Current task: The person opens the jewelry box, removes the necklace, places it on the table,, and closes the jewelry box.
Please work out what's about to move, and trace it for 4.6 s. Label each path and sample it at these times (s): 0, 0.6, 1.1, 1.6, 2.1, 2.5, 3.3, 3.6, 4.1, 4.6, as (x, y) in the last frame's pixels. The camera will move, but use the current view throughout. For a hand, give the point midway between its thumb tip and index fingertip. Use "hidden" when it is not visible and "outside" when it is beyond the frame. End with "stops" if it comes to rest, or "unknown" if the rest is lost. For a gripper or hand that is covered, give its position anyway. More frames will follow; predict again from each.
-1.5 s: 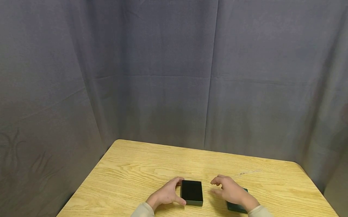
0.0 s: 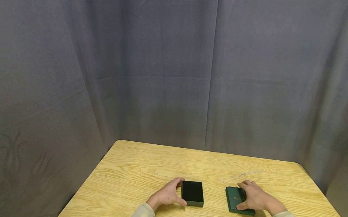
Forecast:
green jewelry box lid with gold lettering: (240, 200) (240, 200) (238, 200) (234, 197) (229, 192) (224, 190) (213, 188) (210, 187) (206, 188) (202, 190)
right hand: (233, 191) (236, 195) (235, 196) (233, 193) (227, 188) (223, 185) (213, 183) (210, 183) (206, 183) (202, 184)

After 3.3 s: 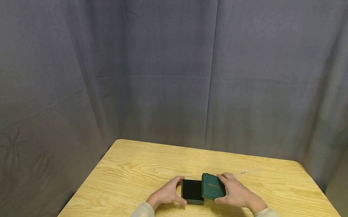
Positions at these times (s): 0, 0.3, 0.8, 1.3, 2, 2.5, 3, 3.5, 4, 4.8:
green jewelry box lid with gold lettering: (213, 186) (210, 186) (206, 187) (202, 188) (198, 189) (194, 189) stops
right hand: (213, 181) (210, 181) (206, 182) (202, 182) (198, 183) (195, 183) stops

